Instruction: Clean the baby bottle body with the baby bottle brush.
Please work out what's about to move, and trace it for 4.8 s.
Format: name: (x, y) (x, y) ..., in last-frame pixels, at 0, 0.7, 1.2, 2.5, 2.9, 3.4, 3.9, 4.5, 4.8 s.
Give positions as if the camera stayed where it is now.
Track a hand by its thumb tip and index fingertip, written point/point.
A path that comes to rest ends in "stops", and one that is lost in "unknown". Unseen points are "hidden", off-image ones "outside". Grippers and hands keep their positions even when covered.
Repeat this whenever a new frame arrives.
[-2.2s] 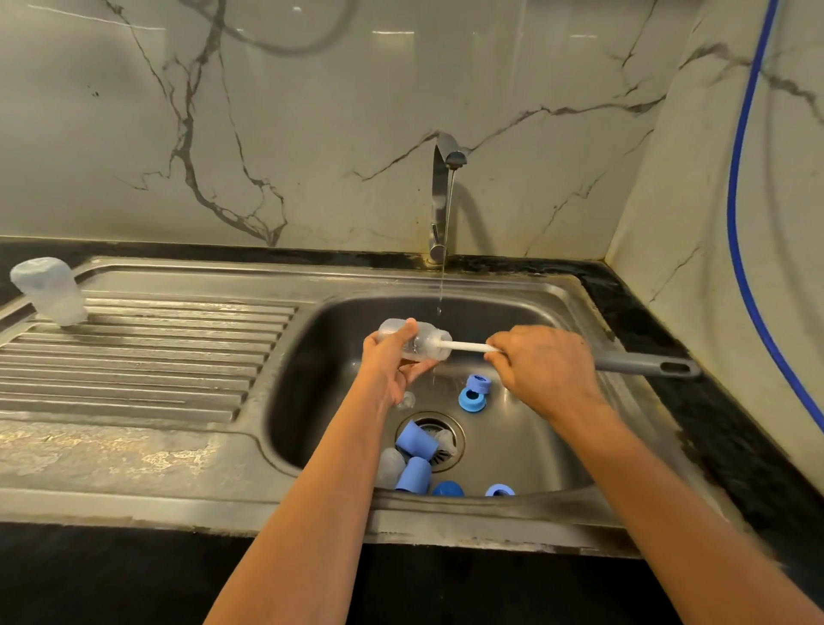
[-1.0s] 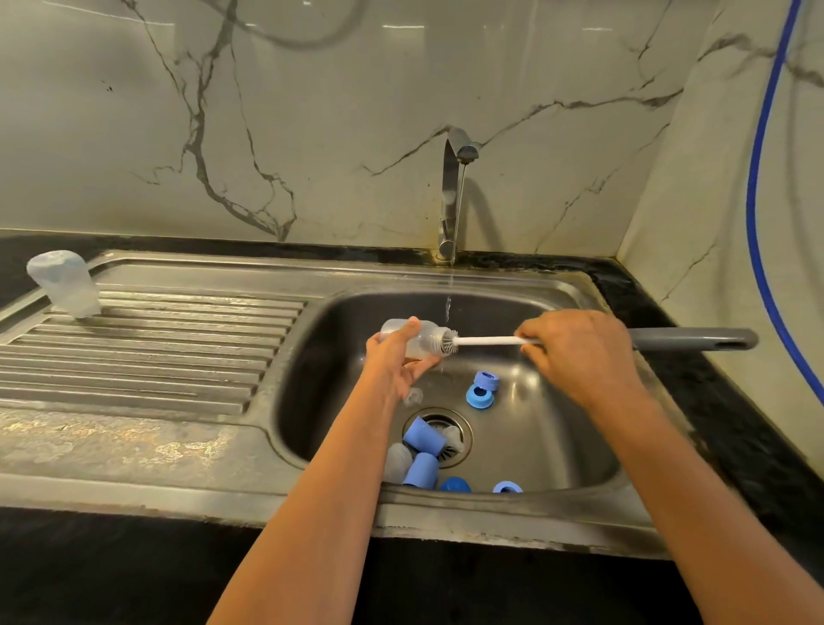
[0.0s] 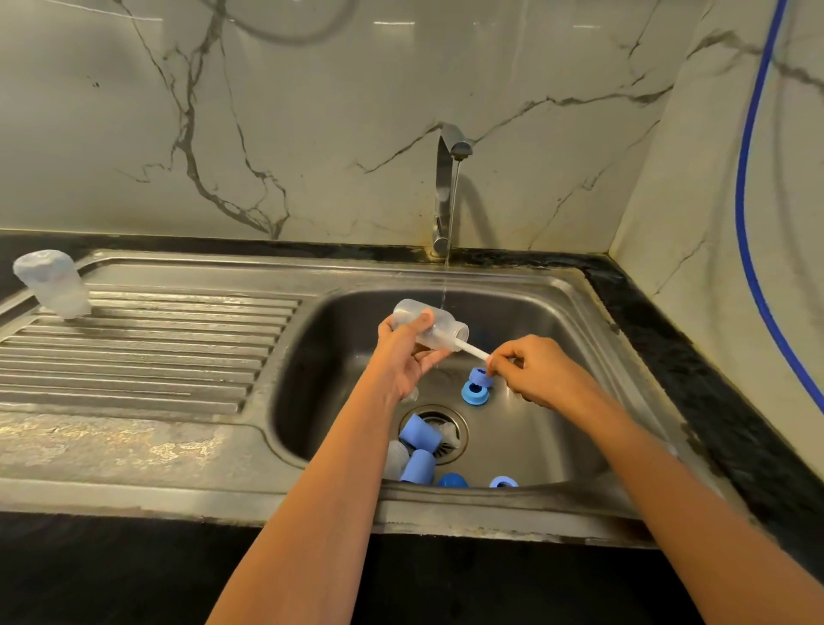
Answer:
bottle brush with grey handle: (541, 380) (535, 381) (536, 385) (541, 382) (551, 386) (563, 339) (551, 382) (609, 346) (610, 356)
clear baby bottle body: (430, 325) (423, 324) (429, 330) (416, 321) (408, 331) (426, 336) (419, 334) (380, 333) (410, 302)
left hand: (433, 318)/(411, 313) (429, 319)/(403, 308) (435, 324)/(413, 317) (422, 311)/(397, 308) (411, 319)/(388, 320) (431, 322)/(419, 332) (424, 323)/(402, 324) (392, 328)/(350, 319) (422, 313)/(404, 273)
right hand: (497, 361)/(486, 376) (493, 360)/(487, 382) (493, 368)/(489, 388) (491, 351)/(486, 370) (496, 369)/(498, 388) (509, 344)/(505, 340) (496, 359)/(499, 378) (560, 334)/(554, 326) (565, 340)/(566, 330)

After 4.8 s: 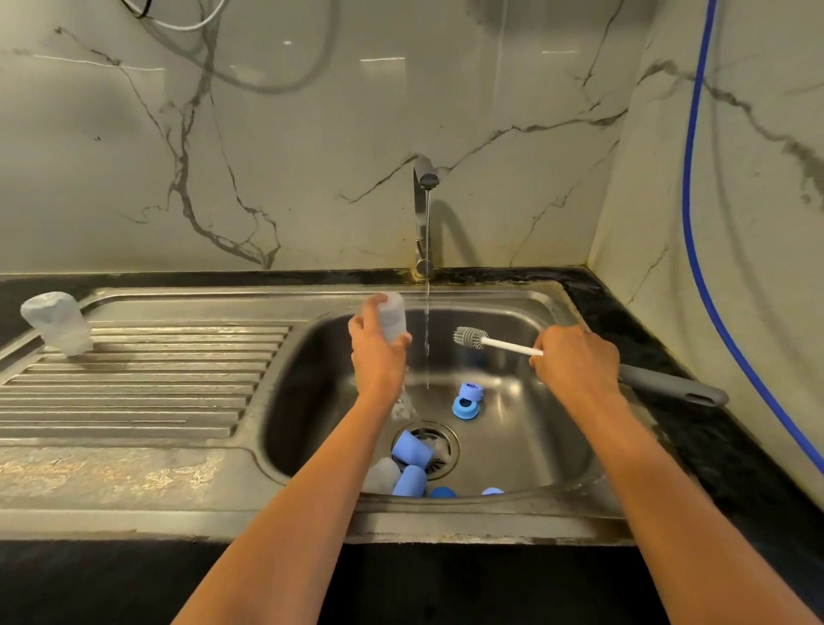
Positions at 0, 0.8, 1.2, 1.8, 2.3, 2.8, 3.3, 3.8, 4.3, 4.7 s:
bottle brush with grey handle: (582, 363) (574, 378) (574, 380) (580, 383) stops
clear baby bottle body: (391, 322) (424, 320) (425, 327) (424, 319) (423, 308) (428, 303) (431, 302) (426, 310) (427, 302) (423, 310)
left hand: (404, 332)/(384, 296) (414, 308)/(428, 326) (415, 311)/(431, 329) (413, 301)/(427, 320) (411, 302)/(426, 321) (417, 294)/(428, 310) (438, 312)/(424, 275) (414, 299)/(425, 316) (417, 303)/(428, 321) (417, 312)/(426, 328)
right hand: (538, 351)/(540, 341) (532, 358)/(531, 361) (533, 362)/(532, 366) (541, 369)/(537, 369) (542, 371)/(538, 370) (537, 372)/(536, 372) (538, 372)/(535, 371) (534, 374)/(533, 375) stops

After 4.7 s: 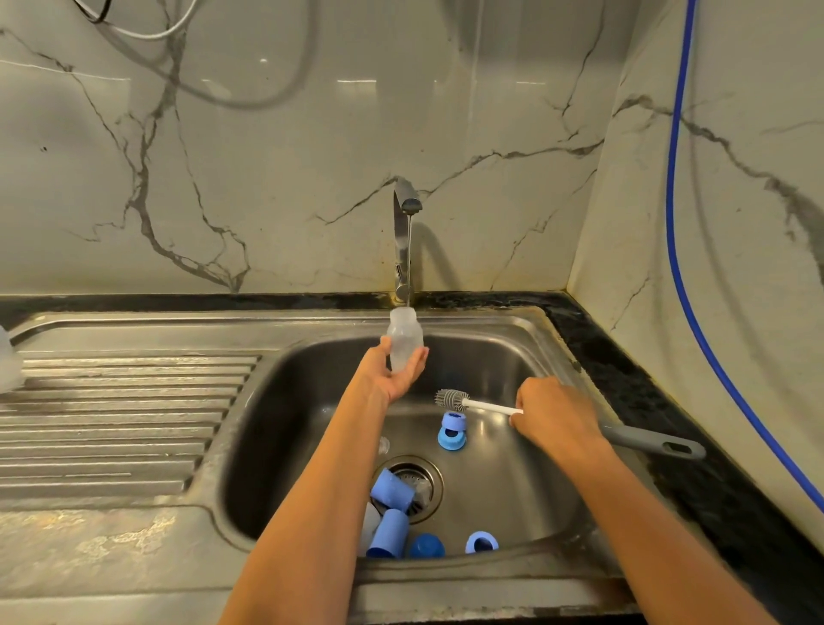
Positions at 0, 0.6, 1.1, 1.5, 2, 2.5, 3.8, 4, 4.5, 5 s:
bottle brush with grey handle: (566, 421) (566, 421) (566, 420) (566, 421) (557, 421) (537, 426) (231, 404) (226, 405) (222, 405) (277, 395)
clear baby bottle body: (404, 338) (402, 346) (405, 338) (408, 335) (375, 273) (360, 354) outside outside outside outside
left hand: (398, 340)/(407, 357) (397, 339)/(402, 354) (396, 336)/(406, 352) (418, 343)/(392, 312) (390, 287)/(353, 250) (366, 367)/(349, 324) outside outside outside (25, 358)/outside
right hand: (520, 410)/(521, 409) (521, 409)/(521, 407) (526, 408)/(521, 408) (525, 407)/(521, 407) (516, 406)/(516, 403) (491, 416)/(496, 411) (178, 407)/(194, 411) (173, 409)/(189, 412) (166, 410)/(180, 412) (226, 397)/(236, 402)

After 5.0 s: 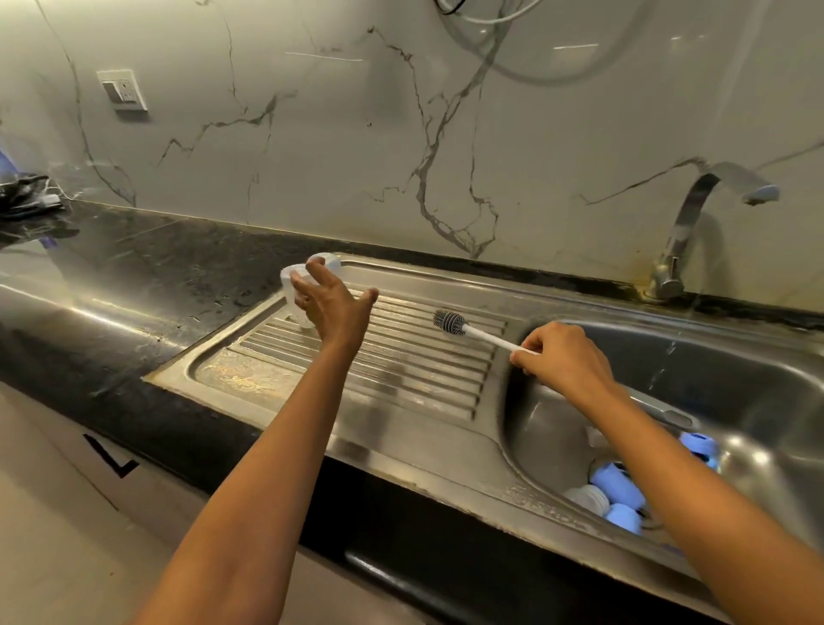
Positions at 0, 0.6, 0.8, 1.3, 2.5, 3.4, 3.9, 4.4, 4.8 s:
bottle brush with grey handle: (558, 365) (807, 440) outside outside outside outside outside outside outside
clear baby bottle body: (587, 499) (587, 499) (587, 499) (574, 504) (670, 346) (665, 342) (663, 350) (680, 372) (670, 365)
left hand: (372, 287)/(321, 262) (599, 335)/(557, 314) (626, 388)/(586, 363) (604, 518)/(570, 493) (662, 341)/(656, 349) (685, 356)/(645, 326) (671, 374)/(641, 335) (681, 396)/(657, 346) (668, 387)/(645, 339)
right hand: (512, 354)/(517, 361) (737, 415)/(749, 430) (766, 443)/(774, 450) (781, 440)/(775, 440) outside outside/(822, 396) (804, 388)/(800, 409) (806, 400)/(801, 414) (804, 403)/(801, 419)

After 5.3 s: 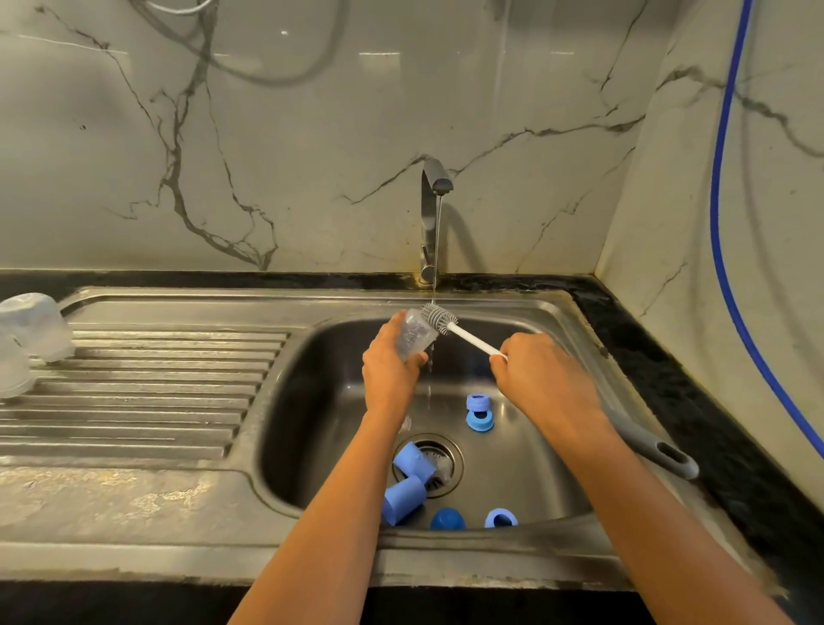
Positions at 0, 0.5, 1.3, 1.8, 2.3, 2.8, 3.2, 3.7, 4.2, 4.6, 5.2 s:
bottle brush with grey handle: (546, 384) (557, 384) (542, 396) (547, 400) (544, 400) (534, 399) stops
clear baby bottle body: (415, 334) (410, 333) (421, 341) (427, 340) (430, 342) (436, 347) (439, 349) (435, 341) (422, 341) (431, 334) (420, 336)
left hand: (419, 356)/(398, 311) (421, 347)/(394, 312) (423, 331)/(418, 329) (421, 329)/(429, 337) (427, 321)/(430, 330) (427, 324)/(438, 331) (437, 323)/(444, 331) (430, 316)/(446, 324) (424, 315)/(435, 322) (422, 314)/(439, 323) (405, 310)/(429, 323)
right hand: (504, 352)/(507, 366) (509, 354)/(512, 366) (500, 360)/(502, 374) (506, 367)/(505, 388) (506, 356)/(498, 382) (501, 358)/(490, 386) (503, 353)/(490, 382) (504, 351)/(491, 382) (496, 355)/(486, 386) (498, 354)/(488, 385) (499, 359)/(492, 391)

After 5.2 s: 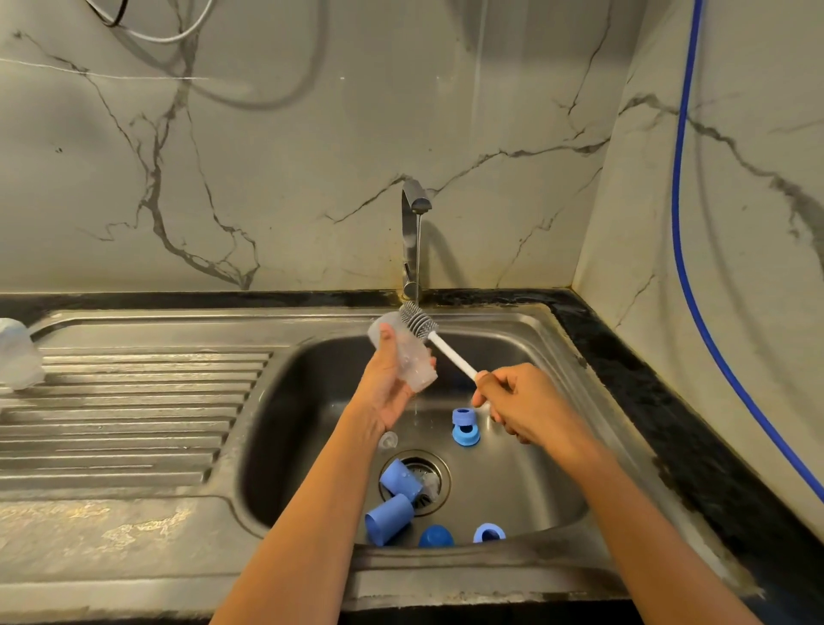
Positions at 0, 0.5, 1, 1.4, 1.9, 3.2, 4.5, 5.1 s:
clear baby bottle body: (403, 352) (409, 355) (400, 357) (399, 355) (381, 350) (361, 342) (380, 348) (382, 343)
left hand: (388, 327)/(412, 339) (406, 332)/(414, 339) (385, 330)/(402, 338) (383, 325)/(413, 341) (356, 329)/(380, 336) (383, 319)/(366, 328) (407, 343)/(386, 343) (407, 343)/(390, 339)

